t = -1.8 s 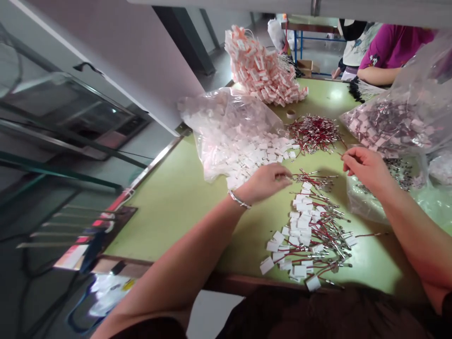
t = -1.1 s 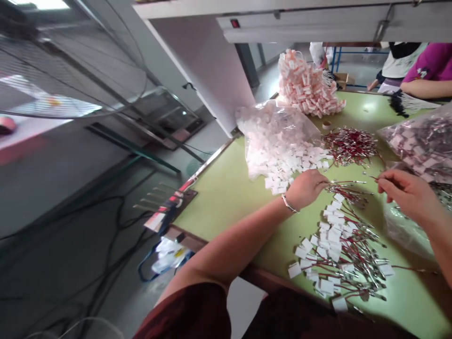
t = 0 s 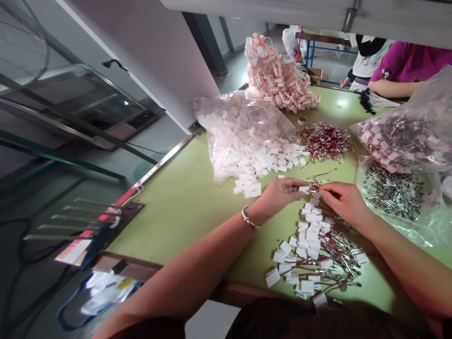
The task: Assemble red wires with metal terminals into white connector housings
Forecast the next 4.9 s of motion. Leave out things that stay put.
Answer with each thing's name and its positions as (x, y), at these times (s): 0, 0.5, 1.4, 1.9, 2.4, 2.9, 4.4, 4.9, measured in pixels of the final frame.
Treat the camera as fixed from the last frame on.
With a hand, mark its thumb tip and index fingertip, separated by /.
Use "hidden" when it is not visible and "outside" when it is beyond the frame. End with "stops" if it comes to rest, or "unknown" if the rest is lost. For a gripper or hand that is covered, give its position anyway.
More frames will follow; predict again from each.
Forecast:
white connector housing: (304, 189) (305, 195) (310, 198) (309, 203) (308, 206) (307, 201) hidden hidden
red wire with metal terminals: (320, 192) (320, 195) (318, 198) (317, 204) (315, 206) (315, 204) hidden hidden
left hand: (306, 194)/(308, 187) (307, 198)/(309, 193) (313, 202)/(314, 195) (312, 205)/(312, 202) (312, 208)/(310, 204) (309, 203)/(309, 199) (295, 183)/(293, 179) (299, 189)/(299, 186)
right hand: (321, 193)/(317, 197) (321, 196)/(320, 202) (319, 199)/(318, 204) (315, 203)/(320, 212) (316, 204)/(319, 213) (315, 203)/(318, 212) (316, 190)/(318, 195) (314, 196)/(315, 203)

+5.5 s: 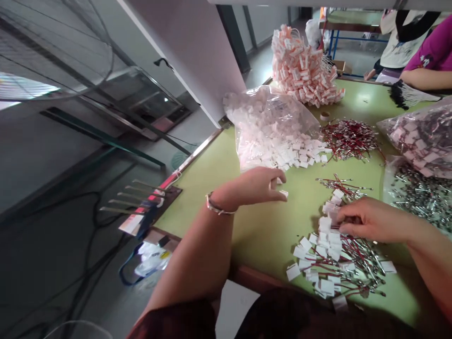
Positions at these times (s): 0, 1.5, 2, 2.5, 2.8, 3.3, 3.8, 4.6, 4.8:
white connector housing: (283, 194) (320, 185) (327, 194) (337, 195) hidden hidden hidden hidden hidden
red wire with metal terminals: hidden (333, 194) (336, 198) (349, 195) hidden hidden hidden hidden hidden
white connector housing: hidden hidden hidden (282, 186) (298, 184) (312, 178) (313, 180) (319, 183) (323, 189)
red wire with metal terminals: hidden hidden hidden hidden (340, 179) (335, 182) (348, 169) (331, 191) (333, 196)
left hand: (290, 195)/(290, 184) (319, 185)/(320, 183) (329, 195)/(328, 194) (278, 186)/(285, 186) (297, 184)/(300, 186) (315, 180)/(314, 177) (317, 182)/(320, 177) (319, 182)/(320, 180) (323, 189)/(322, 186)
right hand: (340, 223)/(343, 229) (332, 197)/(335, 207) (333, 200)/(335, 209) (343, 198)/(347, 207) (343, 180)/(345, 184) (338, 184)/(338, 188) (353, 166)/(348, 165) (329, 196)/(332, 204) (330, 197)/(338, 207)

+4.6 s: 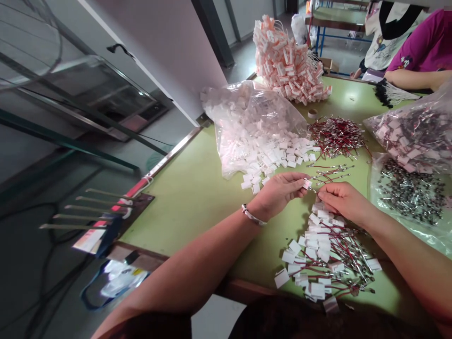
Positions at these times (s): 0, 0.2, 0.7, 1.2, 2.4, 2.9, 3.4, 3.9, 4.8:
white connector housing: (307, 184) (312, 189) (315, 204) hidden hidden hidden hidden hidden hidden
red wire with metal terminals: (320, 191) (322, 196) (327, 207) hidden hidden hidden hidden hidden hidden
white connector housing: hidden hidden hidden (273, 179) (304, 188) (308, 215) hidden hidden hidden
red wire with metal terminals: hidden hidden hidden (321, 163) (319, 192) (322, 217) hidden hidden hidden
white connector housing: hidden hidden hidden hidden hidden hidden (288, 173) (293, 174) (301, 180)
red wire with metal terminals: hidden hidden hidden hidden hidden hidden (328, 172) (326, 176) (316, 179)
left hand: (307, 183)/(308, 181) (312, 190)/(310, 186) (297, 184)/(295, 177) (273, 183)/(273, 181) (305, 188)/(306, 185) (297, 179)/(293, 170) (286, 175)/(290, 170) (293, 176)/(296, 168) (303, 183)/(305, 176)
right hand: (318, 197)/(321, 205) (319, 198)/(327, 208) (322, 214)/(334, 223) (325, 165)/(324, 166) (317, 195)/(321, 204) (323, 217)/(328, 225) (332, 173)/(331, 177) (330, 179)/(327, 180) (319, 185)/(318, 190)

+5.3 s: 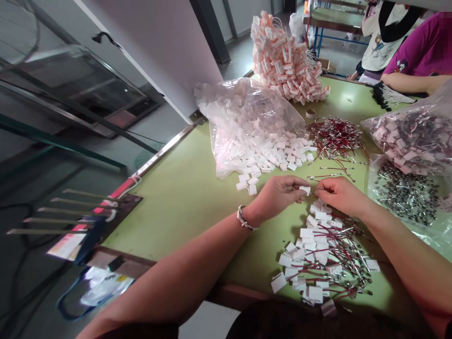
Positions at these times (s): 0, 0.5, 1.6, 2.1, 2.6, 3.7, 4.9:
white connector housing: (304, 190) (324, 220) hidden hidden hidden hidden hidden
red wire with metal terminals: (317, 191) (340, 224) hidden hidden hidden hidden hidden
white connector housing: hidden hidden (297, 179) (304, 184) (303, 187) (303, 204) (303, 204)
red wire with metal terminals: hidden (335, 177) (318, 178) (318, 183) (316, 188) (320, 212) hidden
white connector housing: hidden hidden hidden hidden hidden (292, 166) (300, 183)
red wire with metal terminals: hidden hidden hidden hidden hidden (328, 169) (315, 189)
left hand: (305, 191)/(308, 186) (325, 228)/(330, 224) (301, 181)/(301, 171) (306, 186)/(307, 181) (306, 188)/(305, 186) (287, 174)/(298, 170) (302, 179)/(302, 181)
right hand: (315, 194)/(320, 201) (335, 177)/(335, 187) (320, 182)/(318, 184) (317, 184)/(318, 190) (317, 189)/(317, 194) (327, 179)/(326, 182) (317, 189)/(314, 193)

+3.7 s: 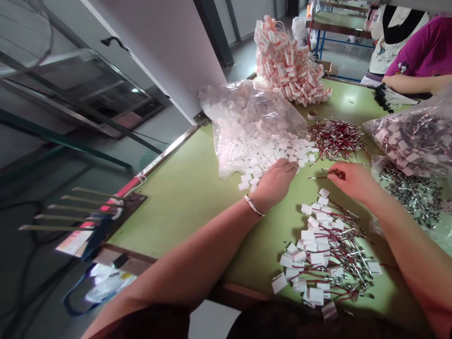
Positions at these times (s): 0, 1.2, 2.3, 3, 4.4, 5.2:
white connector housing: (295, 167) (302, 184) (309, 187) (312, 208) stops
red wire with metal terminals: (331, 170) (317, 190) (322, 190) hidden hidden hidden
white connector housing: hidden hidden hidden (293, 168) (307, 181) (314, 190)
red wire with metal terminals: hidden hidden hidden (335, 167) (320, 187) (324, 193)
left hand: (289, 175)/(300, 171) (304, 180)/(304, 182) (311, 191)/(314, 190) (293, 173)/(295, 178) (305, 176)/(306, 177) (312, 182)/(309, 181)
right hand: (329, 180)/(328, 184) (319, 190)/(316, 194) (320, 193)/(319, 199) (340, 171)/(339, 171) (319, 190)/(320, 195) (322, 197)/(323, 205)

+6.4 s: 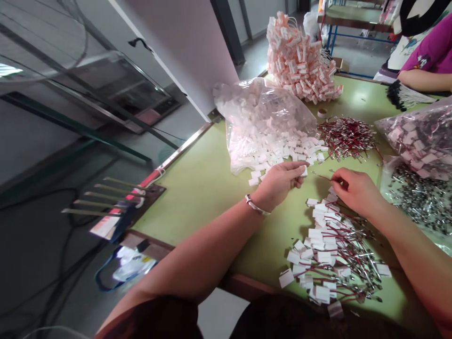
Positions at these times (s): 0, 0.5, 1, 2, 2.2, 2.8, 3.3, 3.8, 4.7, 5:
white connector housing: (303, 171) (308, 176) (312, 182) (305, 222) (305, 222) (305, 222) (305, 222) hidden hidden hidden
red wire with metal terminals: (330, 179) (326, 185) (326, 188) (323, 225) hidden hidden hidden hidden hidden hidden
white connector housing: hidden hidden hidden (290, 167) (296, 169) (313, 180) (322, 188) hidden hidden hidden
red wire with metal terminals: hidden (343, 175) (343, 175) (343, 175) (342, 172) (329, 181) (330, 187) hidden hidden hidden
pile of wired white connectors: (333, 253) (333, 253) (333, 253) (333, 253) (333, 253) (333, 253) (333, 253) (339, 254) (355, 245) (355, 245)
left hand: (306, 168)/(309, 166) (309, 171)/(309, 175) (314, 176)/(312, 179) (296, 169)/(289, 165) (299, 171)/(298, 166) (315, 185)/(316, 178) (323, 191)/(326, 187) (346, 336)/(354, 245) (416, 285)/(409, 279) outside/(450, 324)
right hand: (334, 183)/(331, 184) (326, 189)/(329, 198) (328, 190)/(326, 195) (335, 196)/(337, 204) (344, 173)/(343, 175) (331, 184)/(330, 187) (330, 188)/(327, 192) (338, 192)/(337, 197) (445, 149)/(432, 161) outside

